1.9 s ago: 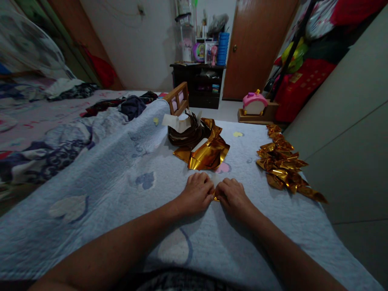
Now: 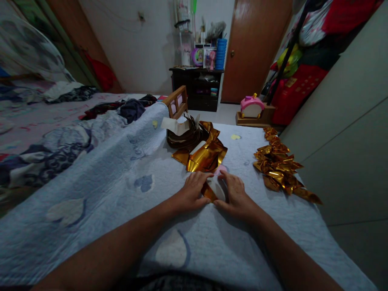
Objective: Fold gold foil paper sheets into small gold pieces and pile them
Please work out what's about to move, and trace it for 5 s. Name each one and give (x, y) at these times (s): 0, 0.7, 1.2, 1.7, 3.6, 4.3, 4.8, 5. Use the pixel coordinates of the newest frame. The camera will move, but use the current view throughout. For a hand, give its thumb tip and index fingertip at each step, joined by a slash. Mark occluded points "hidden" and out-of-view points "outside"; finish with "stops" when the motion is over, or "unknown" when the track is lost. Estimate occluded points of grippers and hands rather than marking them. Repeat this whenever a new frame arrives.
small white-backed gold foil sheet: (213, 189) (216, 182) (216, 198) stops
left hand: (209, 200)/(214, 177) (217, 194)/(214, 172) (214, 194)/(218, 185) (212, 192)/(212, 183) (215, 196)/(217, 194) stops
right hand: (217, 200)/(218, 172) (215, 192)/(213, 181) (221, 185)/(219, 180) (222, 189)/(218, 186) (221, 192)/(216, 194) (218, 193)/(216, 197) (219, 195)/(216, 200) (218, 195)/(216, 200)

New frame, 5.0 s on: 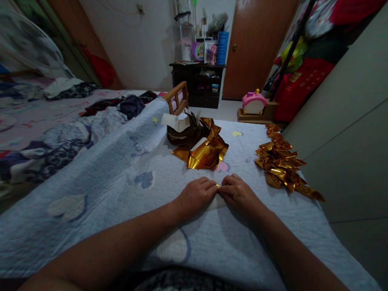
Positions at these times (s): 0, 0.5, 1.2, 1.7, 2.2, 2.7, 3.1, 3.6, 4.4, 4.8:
left hand: (216, 194)/(218, 191) (216, 196)/(219, 191) (215, 196)/(217, 192) (215, 194)/(218, 192) (215, 194)/(218, 192) (213, 189)/(215, 183) (214, 189)/(215, 186) (219, 184)/(212, 185) (216, 189)/(217, 186) (216, 181)/(216, 178)
right hand: (219, 192)/(216, 197) (230, 190)/(218, 193) (234, 197)/(222, 195) (237, 198)/(222, 197) (231, 187)/(229, 194) (221, 188)/(223, 190) (221, 187)/(222, 190) (218, 186)/(218, 186) (219, 187)/(219, 180) (221, 185)/(226, 185)

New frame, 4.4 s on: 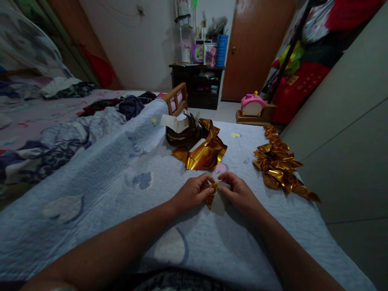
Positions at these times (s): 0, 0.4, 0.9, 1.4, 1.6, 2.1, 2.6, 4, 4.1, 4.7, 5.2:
small white-backed gold foil sheet: (215, 196) (216, 197) (212, 193) (213, 194) (212, 196) (210, 198) (213, 195) (205, 196) stops
left hand: (215, 190)/(215, 187) (214, 182)/(215, 179) (212, 187)/(210, 181) (213, 187)/(216, 186) (214, 189)/(216, 187) (211, 191)/(214, 192) (209, 192)/(217, 190) stops
right hand: (217, 188)/(217, 181) (219, 186)/(224, 186) (220, 187)/(219, 185) (220, 188)/(215, 190) (220, 189)/(214, 189) (215, 206)/(214, 202) (228, 202)/(218, 194) (207, 203)/(204, 205) (207, 201)/(204, 205) (211, 196)/(210, 199) (211, 195)/(210, 197)

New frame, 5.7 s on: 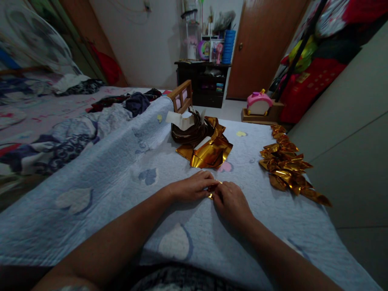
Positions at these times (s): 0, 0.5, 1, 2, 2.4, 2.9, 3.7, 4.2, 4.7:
small white-backed gold foil sheet: (211, 193) (212, 193) (211, 193) (211, 193) (212, 193) (212, 193) (219, 192) (219, 193) (221, 196)
left hand: (212, 194)/(221, 189) (213, 191)/(221, 190) (213, 194)/(221, 190) (214, 195)/(218, 193) (214, 195)/(219, 190) (212, 195)/(218, 191) (212, 193)/(222, 188) (215, 197)/(222, 187) (220, 192)/(222, 189)
right hand: (216, 193)/(214, 194) (216, 192)/(215, 195) (216, 192)/(214, 195) (216, 192)/(215, 193) (216, 192)/(214, 193) (213, 195)/(213, 191) (227, 194)/(227, 187) (227, 186)/(227, 188) (223, 183)/(227, 184)

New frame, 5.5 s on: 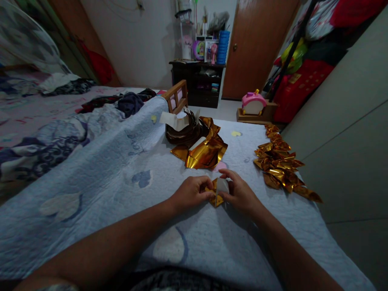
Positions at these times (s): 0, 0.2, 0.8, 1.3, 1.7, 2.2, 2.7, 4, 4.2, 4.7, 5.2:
left hand: (214, 195)/(212, 193) (211, 195)/(212, 194) (218, 198)/(220, 197) (217, 200)/(216, 200) (218, 201)/(218, 200) (217, 200)/(216, 200) (219, 202)/(216, 201) stops
right hand: (220, 193)/(217, 172) (222, 193)/(214, 175) (221, 192)/(217, 176) (222, 191)/(220, 177) (221, 182)/(222, 180) (224, 184)/(221, 185) (222, 186)/(217, 188) (221, 186)/(217, 190) stops

